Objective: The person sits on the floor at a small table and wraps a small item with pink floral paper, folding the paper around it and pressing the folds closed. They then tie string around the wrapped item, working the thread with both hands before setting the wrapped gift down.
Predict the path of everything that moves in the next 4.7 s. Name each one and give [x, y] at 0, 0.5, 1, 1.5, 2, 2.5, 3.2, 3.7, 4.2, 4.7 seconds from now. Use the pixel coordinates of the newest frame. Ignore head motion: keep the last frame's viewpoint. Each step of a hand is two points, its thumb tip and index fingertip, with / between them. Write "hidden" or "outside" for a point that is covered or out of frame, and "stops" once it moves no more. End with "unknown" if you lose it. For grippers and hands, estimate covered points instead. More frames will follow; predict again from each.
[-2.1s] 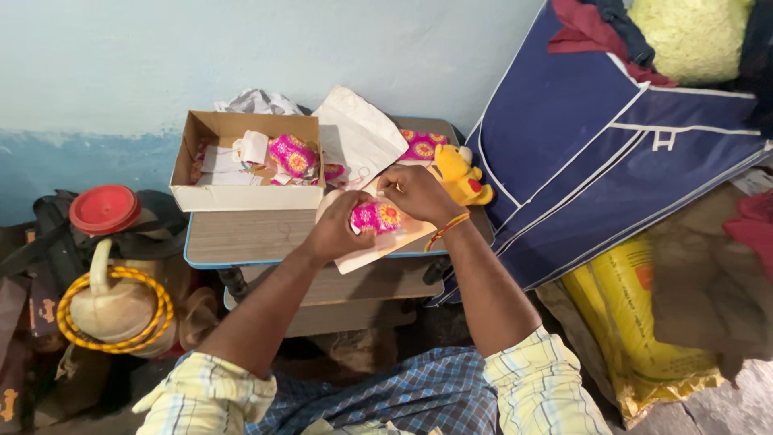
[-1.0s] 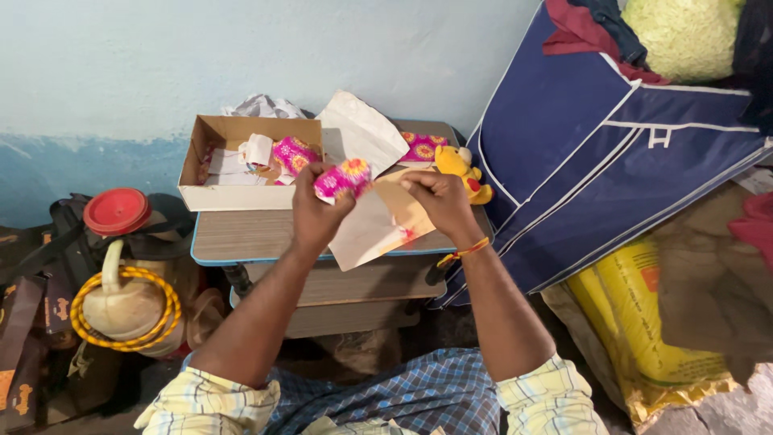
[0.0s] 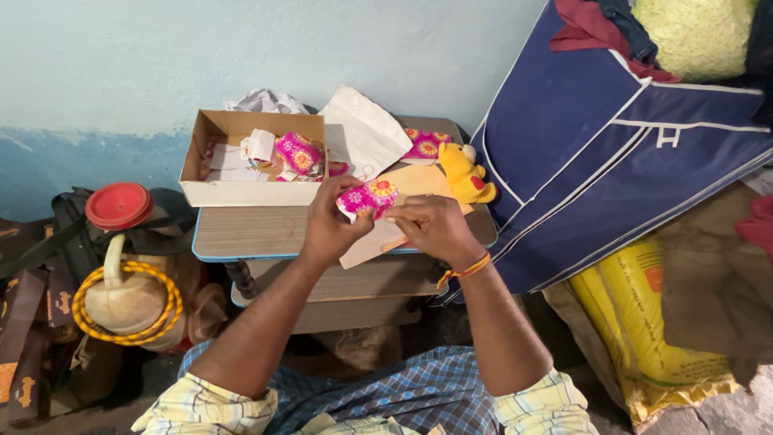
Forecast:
pink floral fabric piece: [368, 198] [373, 203] [380, 210] [386, 211] [388, 213] [383, 219] [386, 224] [384, 227] [385, 229] [382, 220]
needle with red thread: [385, 214] [388, 212] [395, 219] [395, 223] [390, 219] [392, 212] [391, 211] [388, 208] [385, 212] [405, 202]
left hand: [370, 214]/[357, 184] [380, 215]/[371, 190] [386, 223]/[378, 195] [396, 234]/[384, 201] [390, 235]/[386, 221] [381, 232]/[383, 219] [382, 239]/[385, 226] [378, 247]/[386, 233] [390, 254]/[385, 235] [378, 231]/[378, 224]
right hand: [394, 222]/[387, 214] [392, 214]/[393, 211] [398, 218]/[410, 214] [396, 223]/[419, 208] [392, 224]/[402, 208] [400, 229]/[396, 212] [396, 214]/[392, 210] [387, 213]/[388, 212] [386, 214]/[387, 211] [408, 209]/[403, 196]

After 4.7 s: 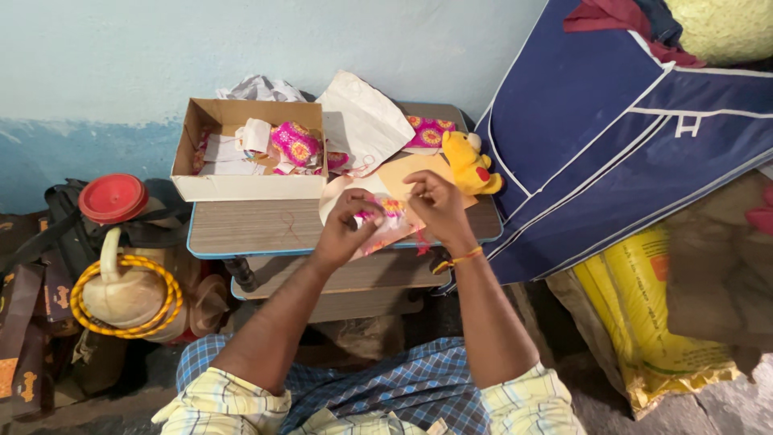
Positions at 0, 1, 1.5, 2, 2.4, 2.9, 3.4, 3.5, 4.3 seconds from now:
needle with red thread: [407, 193] [384, 215] [384, 214] [403, 207] [393, 222] [385, 215] [387, 217] [385, 215] [410, 200]
right hand: [410, 200]/[405, 187] [386, 216]/[385, 213] [388, 215]/[390, 215] [402, 207]/[412, 189] [387, 228]/[396, 182] [389, 221]/[384, 210] [390, 222]/[387, 215] [389, 223]/[385, 215] [416, 207]/[406, 194]

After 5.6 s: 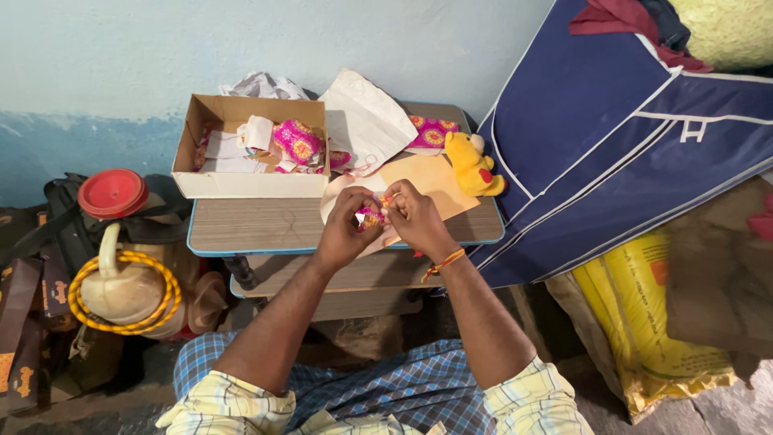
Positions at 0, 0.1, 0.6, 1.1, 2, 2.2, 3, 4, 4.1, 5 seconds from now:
pink floral fabric piece: [374, 214] [374, 214] [376, 209] [381, 214] [362, 157] [364, 153] [377, 183] [376, 192] [376, 193] [383, 197]
needle with red thread: [388, 204] [388, 204] [390, 200] [396, 198] [375, 191] [381, 195] [422, 153] [441, 194] [446, 192] [401, 200]
left hand: [382, 226]/[375, 207] [380, 226]/[375, 208] [377, 224]/[377, 211] [374, 224]/[373, 214] [351, 155]/[340, 150] [357, 154]/[348, 149] [371, 191]/[368, 184] [372, 202]/[366, 193] [370, 201]/[366, 192] [375, 209]/[377, 197]
right hand: [387, 210]/[390, 198] [387, 210]/[390, 197] [390, 212]/[394, 197] [402, 207]/[394, 186] [383, 195]/[375, 188] [393, 198]/[382, 195] [422, 149]/[417, 146] [442, 190]/[436, 193] [451, 185]/[443, 186] [404, 197]/[398, 198]

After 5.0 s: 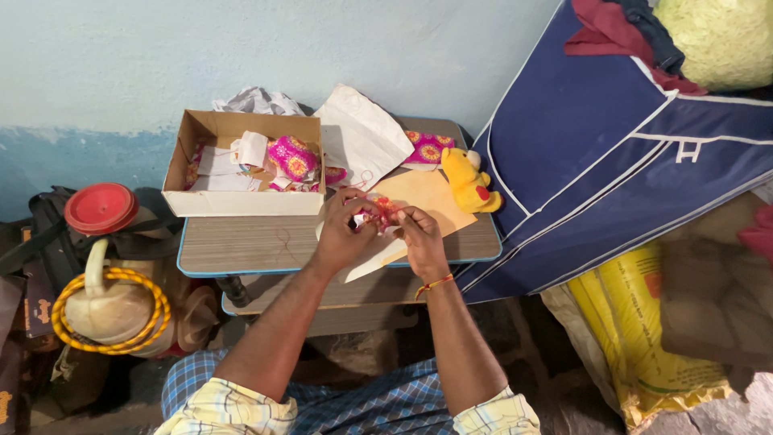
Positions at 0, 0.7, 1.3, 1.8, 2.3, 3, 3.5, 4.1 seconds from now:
needle with red thread: [397, 215] [405, 213] [481, 195] [440, 183] [399, 215] [398, 212] [384, 224] [388, 226]
right hand: [400, 212]/[394, 213] [435, 210]/[430, 215] [525, 187]/[516, 190] [437, 186]/[436, 179] [396, 209]/[396, 210] [403, 216]/[409, 191] [378, 234]/[387, 191] [386, 230]/[387, 200]

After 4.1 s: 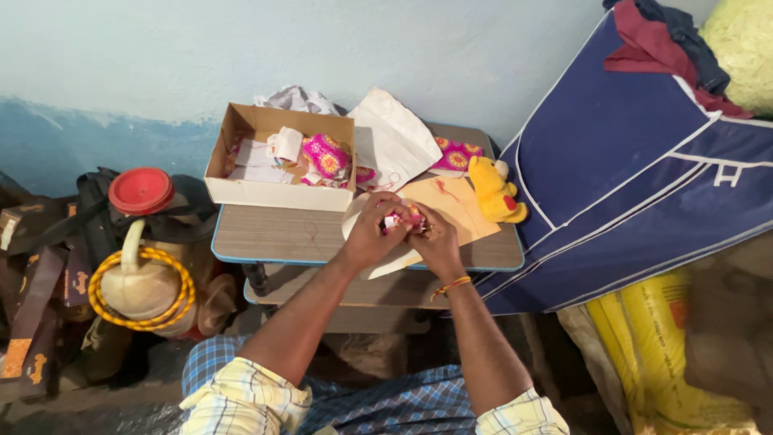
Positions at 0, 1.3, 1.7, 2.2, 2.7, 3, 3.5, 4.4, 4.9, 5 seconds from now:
pink floral fabric piece: [407, 220] [426, 217] [428, 213] stops
left hand: [408, 226]/[406, 219] [425, 225]/[427, 216] [429, 222]/[429, 207] [425, 227]/[421, 198] [427, 224]/[422, 195] [429, 224]/[423, 196] [424, 228]/[422, 201] [433, 231]/[431, 203] [427, 218]/[423, 191] [428, 217]/[422, 191]
right hand: [408, 233]/[410, 203] [244, 115]/[246, 102] [305, 70]/[279, 62] [290, 130]/[286, 121] [240, 119]/[236, 103] [255, 98]/[249, 94] [279, 96]/[272, 90] [254, 87]/[246, 82] [259, 77]/[256, 78] [258, 91]/[257, 88]

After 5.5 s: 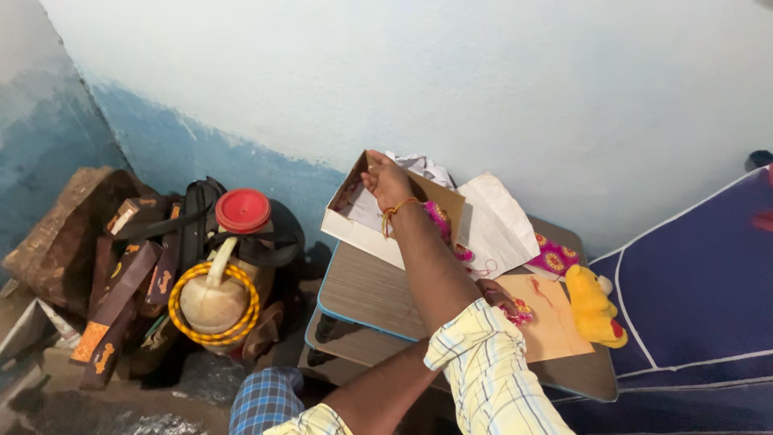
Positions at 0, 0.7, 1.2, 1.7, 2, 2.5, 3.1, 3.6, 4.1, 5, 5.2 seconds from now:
pink floral fabric piece: [517, 313] [519, 309] [500, 306] [491, 299] [487, 296] stops
needle with red thread: hidden hidden hidden hidden hidden [527, 318] [505, 308] [518, 317] [541, 320] [596, 316] [538, 297]
left hand: [520, 325]/[522, 298] [516, 318]/[518, 293] [497, 311]/[499, 300] [487, 308]/[489, 296] [481, 306]/[484, 294] [477, 307]/[481, 295] stops
right hand: [364, 159]/[362, 142] [420, 134]/[408, 129] [512, 173]/[503, 167] [560, 255]/[552, 247] [549, 297]/[541, 287] [550, 323]/[560, 318] [504, 313]/[505, 305] [524, 315]/[519, 312] [560, 327]/[553, 329] [613, 319]/[606, 317] [543, 301]/[538, 298]

